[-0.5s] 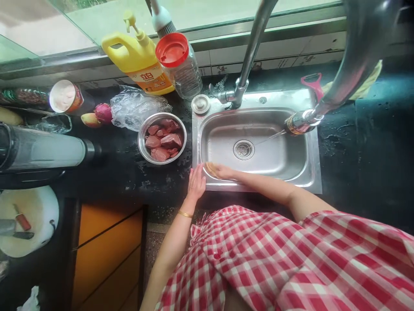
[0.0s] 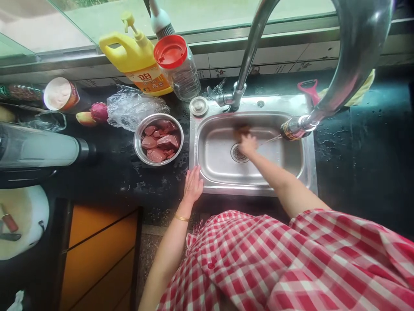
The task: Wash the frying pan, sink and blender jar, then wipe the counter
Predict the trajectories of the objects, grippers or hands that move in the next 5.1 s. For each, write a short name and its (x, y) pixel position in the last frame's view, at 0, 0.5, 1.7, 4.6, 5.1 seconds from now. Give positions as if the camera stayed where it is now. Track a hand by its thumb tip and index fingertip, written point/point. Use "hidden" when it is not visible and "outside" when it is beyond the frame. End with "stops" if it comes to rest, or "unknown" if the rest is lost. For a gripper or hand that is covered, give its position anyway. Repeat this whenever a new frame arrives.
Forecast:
tan scrubbing sponge: (243, 134) hidden (241, 158) (233, 142) (233, 142)
clear blender jar with black handle: (36, 149) (36, 149) (36, 149) outside outside
black blender lid: outside outside outside outside (39, 166)

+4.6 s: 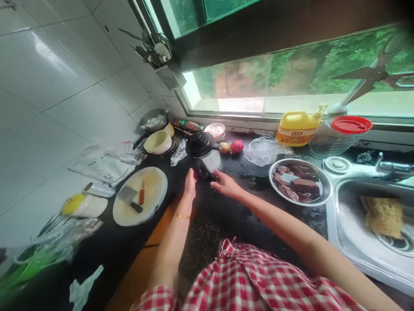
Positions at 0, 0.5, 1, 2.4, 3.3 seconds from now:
tan scrubbing sponge: (384, 216) (384, 216) (384, 216) (384, 216) (361, 198)
clear blender jar with black handle: (207, 161) (209, 176) (273, 227) outside outside
black blender lid: (199, 143) (208, 163) (244, 181) (307, 224) (307, 224)
right hand: (214, 184)/(213, 174) (219, 188)/(222, 189) (298, 255)/(302, 255) unknown

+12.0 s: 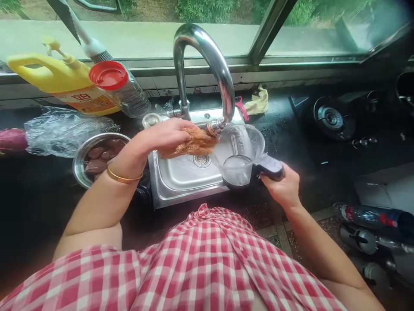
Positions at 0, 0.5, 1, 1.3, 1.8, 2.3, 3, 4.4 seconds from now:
tan scrubbing sponge: (193, 143) (191, 160) (181, 156) (175, 154) (187, 159) stops
clear blender jar with black handle: (239, 155) (250, 166) (248, 169) (241, 166) (226, 158) (212, 156) (216, 159) (229, 174)
left hand: (185, 136)/(190, 133) (193, 158)/(194, 154) (188, 158)/(187, 152) (182, 159)/(182, 152) (189, 136)/(205, 139) (191, 141)/(202, 137) (187, 133)/(191, 134) (189, 138)/(193, 139)
right hand: (262, 173)/(266, 174) (257, 152)/(254, 149) (251, 155)/(248, 154) (259, 163)/(261, 161) (252, 175)/(257, 174) (239, 174)/(242, 173) (239, 182)/(243, 182) (248, 200)/(254, 202)

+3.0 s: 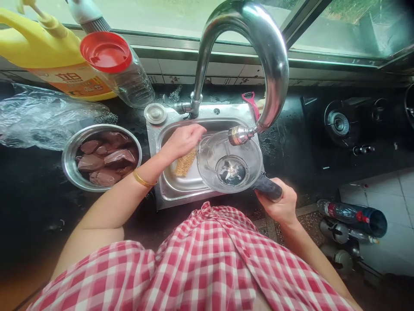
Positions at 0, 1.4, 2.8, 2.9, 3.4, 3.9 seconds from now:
clear blender jar with black handle: (230, 163) (241, 178) (245, 198) stops
left hand: (199, 132)/(202, 132) (206, 141)/(209, 141) (216, 187)/(219, 179) (213, 187)/(219, 177) (222, 193)/(227, 173) (218, 189)/(222, 188)
right hand: (256, 191)/(261, 191) (260, 208)/(266, 209) (267, 225)/(268, 225) stops

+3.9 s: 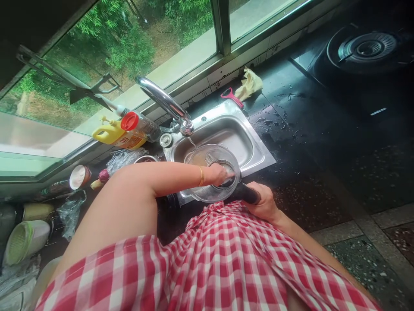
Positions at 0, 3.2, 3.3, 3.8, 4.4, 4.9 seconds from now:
clear blender jar with black handle: (215, 174) (212, 175) (222, 173) (245, 155) (233, 150) (202, 142)
left hand: (219, 180)/(228, 179) (219, 170)/(218, 173) (217, 162)/(215, 164) (226, 164)/(233, 164) (220, 156)/(224, 152) (189, 148)/(186, 133)
right hand: (244, 196)/(245, 195) (243, 192)/(244, 191) (246, 183)/(248, 182) (231, 150)/(232, 148) (227, 144)/(228, 141) (224, 144)/(229, 140)

